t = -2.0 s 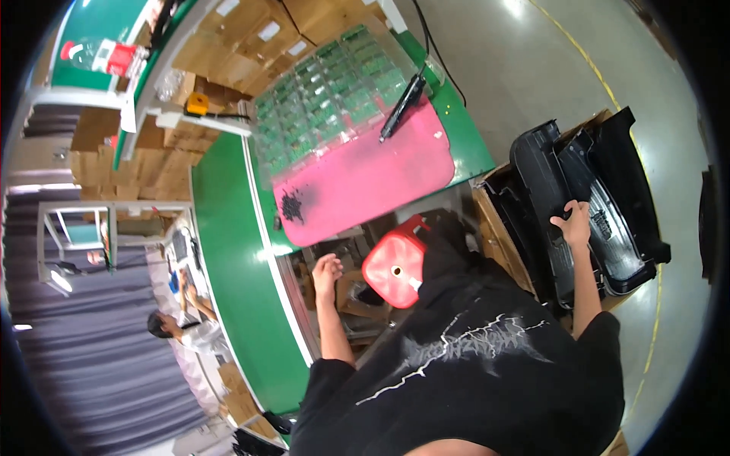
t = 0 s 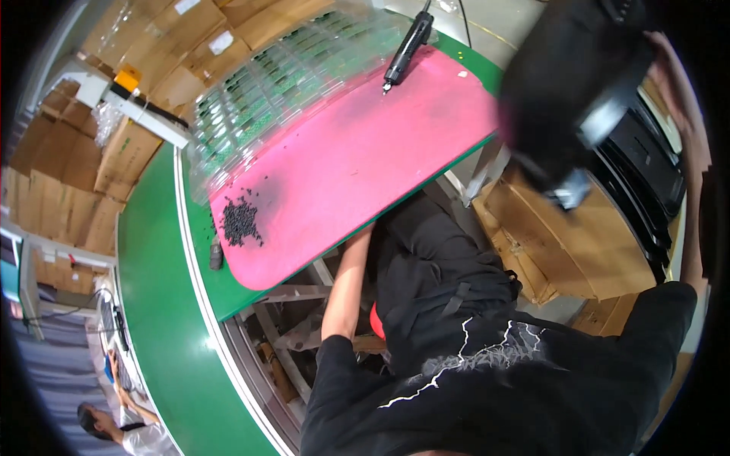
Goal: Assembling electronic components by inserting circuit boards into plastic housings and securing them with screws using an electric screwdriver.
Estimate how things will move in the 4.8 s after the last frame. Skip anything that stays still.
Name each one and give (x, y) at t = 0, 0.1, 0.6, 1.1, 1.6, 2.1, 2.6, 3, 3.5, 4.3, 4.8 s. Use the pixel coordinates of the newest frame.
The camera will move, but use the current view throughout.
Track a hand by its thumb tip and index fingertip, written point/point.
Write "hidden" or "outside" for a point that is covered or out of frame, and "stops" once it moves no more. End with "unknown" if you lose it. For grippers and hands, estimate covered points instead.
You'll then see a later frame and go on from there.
black plastic housing: hidden (508, 78) (406, 159) (383, 164) (379, 176) (368, 173) (380, 163) stops
green circuit board: hidden hidden hidden hidden (245, 91) (235, 89) (305, 90) (362, 109) (382, 149) stops
left hand: (376, 201)/(369, 192) (393, 215)/(383, 207) (285, 269)/(291, 265) (324, 163)/(309, 162) (316, 176)/(305, 173) (303, 165)/(293, 164) (295, 114)/(291, 96) (340, 141)/(331, 109) (367, 179)/(356, 154) (367, 181)/(355, 152) (369, 174)/(357, 148)

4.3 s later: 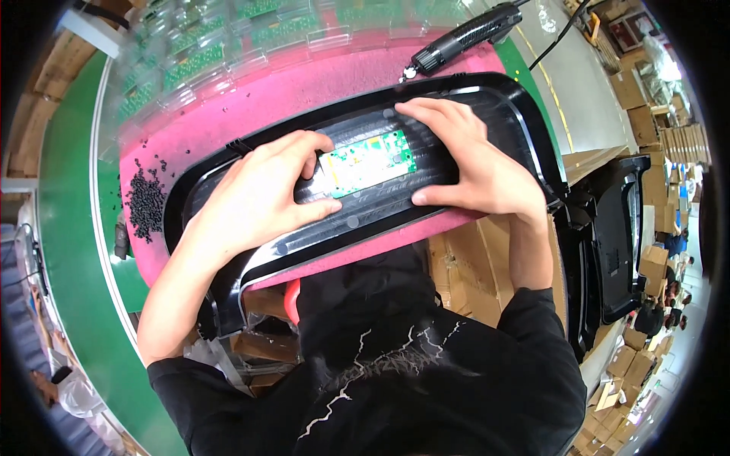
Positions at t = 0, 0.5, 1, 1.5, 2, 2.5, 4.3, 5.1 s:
black electric screwdriver: (465, 39) (460, 37) (422, 11) (497, 123) (519, 172) (519, 194) (483, 107) (477, 180)
small black screw: hidden hidden hidden hidden (280, 128) (338, 173) hidden hidden
left hand: (327, 207)/(324, 150) (333, 200)/(329, 144) (331, 184)/(327, 141) (336, 201)/(358, 204) (295, 146)/(308, 140) (335, 180)/(339, 164) (330, 189)/(330, 175) (329, 186)/(332, 174)
right hand: (424, 172)/(414, 106) (469, 6)/outside outside unknown

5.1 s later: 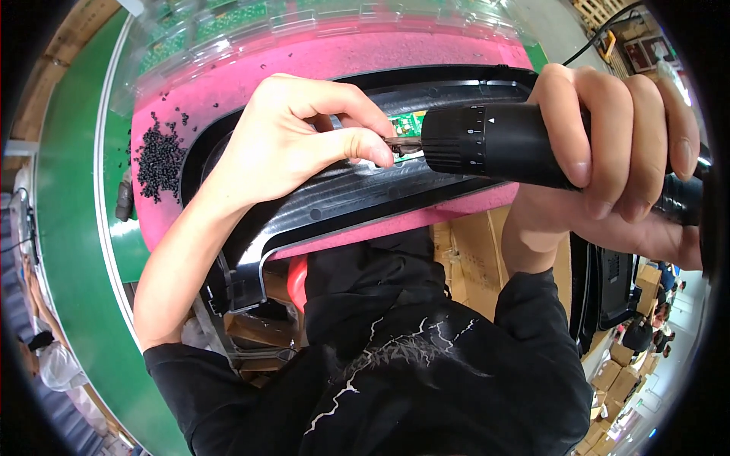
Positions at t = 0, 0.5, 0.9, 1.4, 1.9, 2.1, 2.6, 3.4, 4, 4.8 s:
black electric screwdriver: (553, 146) (555, 136) (522, 58) (432, 47) (528, 89) (540, 102) (543, 118) (512, 106) (488, 68) (553, 148)
left hand: (389, 146)/(391, 135) (384, 143)/(384, 127) (364, 109)/(361, 92) (363, 103)/(348, 89) (362, 131)/(359, 110) (368, 131)/(364, 110) (359, 115)/(357, 102) (360, 103)/(359, 89) (372, 96)/(346, 96) (381, 167)/(378, 148)
right hand: (696, 295)/(683, 170) (676, 268)/(662, 147) (629, 76)/(491, 24) outside/(394, 18) (676, 134)/(575, 42) (687, 143)/(583, 47) (660, 216)/(524, 96) (679, 192)/(502, 65) (522, 100)/(413, 73) (680, 251)/(638, 140)

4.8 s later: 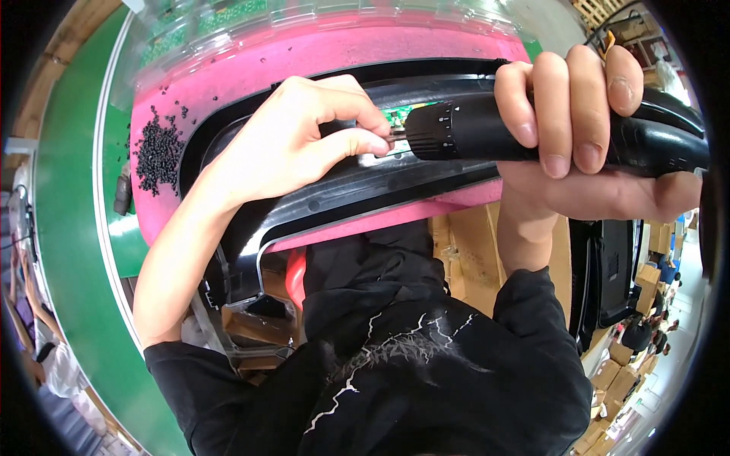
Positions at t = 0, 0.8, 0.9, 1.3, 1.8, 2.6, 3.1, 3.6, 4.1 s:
black plastic housing: (374, 160) (374, 160) (374, 160) (374, 160) (374, 160) (342, 134) (211, 224) (123, 310) (86, 360)
black plastic housing: (616, 268) (616, 268) (616, 268) (616, 268) (616, 268) (616, 268) (623, 246) (653, 240) (572, 101)
green circuit board: (397, 123) (397, 123) (397, 123) (397, 123) (397, 123) (290, 151) (179, 237) (112, 311) (83, 357)
black electric screwdriver: (547, 128) (573, 105) (583, 108) (570, 81) (564, 76) (473, 29) stops
right hand: (681, 230)/(631, 114) (612, 124)/(540, 89) (618, 133)/(546, 91) (614, 94)/(532, 63) (594, 81)/(520, 65) (637, 110)/(641, 77) (630, 210)/(641, 204) (681, 251)/(681, 250) (678, 189)/(670, 180)

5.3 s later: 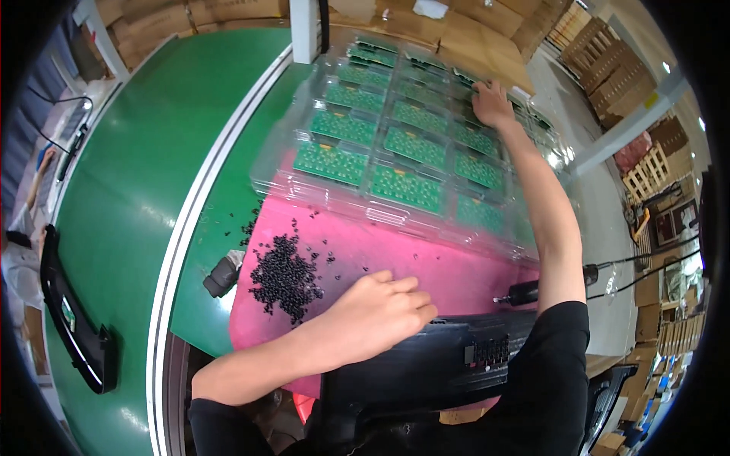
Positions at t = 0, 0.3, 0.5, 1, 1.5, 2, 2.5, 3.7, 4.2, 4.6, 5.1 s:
green circuit board: (470, 82) (474, 72) (471, 121) (525, 334) (503, 339) (467, 342) (466, 341) (470, 331) stops
black electric screwdriver: (547, 287) (547, 287) (547, 287) (547, 287) (547, 287) (547, 287) (547, 287) (543, 257) (575, 275) (578, 333) (572, 346)
left hand: (400, 328)/(419, 313) (399, 325)/(427, 308) (404, 315)/(419, 285) (513, 340)/(531, 300) (458, 355)/(489, 313) (431, 358)/(449, 327) (428, 356)/(448, 325) (318, 247)/(326, 233) (399, 277)/(401, 262) (493, 321)/(493, 316) (481, 331)/(483, 322)
right hand: (476, 101)/(477, 85) (479, 88)/(478, 76) (496, 134)/(491, 128) (552, 341)/(583, 325) (513, 359)/(539, 324) (489, 356)/(501, 328) (488, 355)/(500, 326) (592, 240)/(588, 237) (628, 276)/(604, 253) (641, 354)/(632, 319) (623, 382)/(621, 340)

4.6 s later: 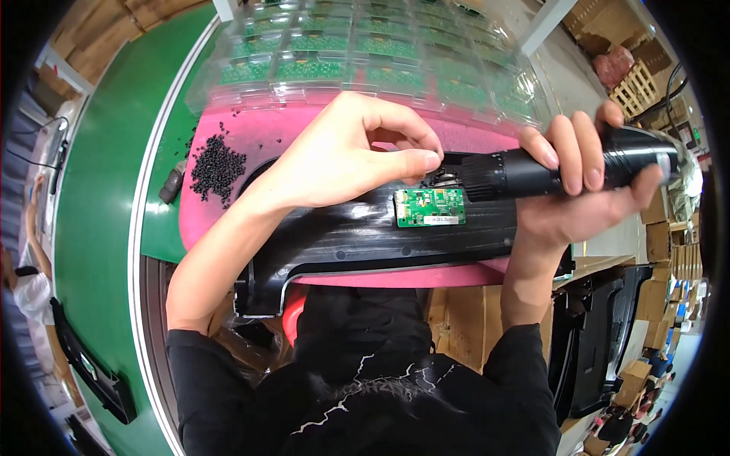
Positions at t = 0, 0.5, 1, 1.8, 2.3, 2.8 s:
black electric screwdriver: (559, 169) (557, 188) (546, 188) (538, 158) (541, 163) (551, 169)
left hand: (429, 163)/(431, 162) (431, 192)/(430, 180) (422, 164)/(418, 159) (409, 208)/(408, 199) (401, 215)/(401, 207) (404, 220)/(403, 213)
right hand: (660, 181)/(621, 119) (649, 233)/(622, 163) (641, 239)/(596, 156) (589, 160)/(529, 130) (593, 170)/(531, 134) (585, 169)/(522, 129)

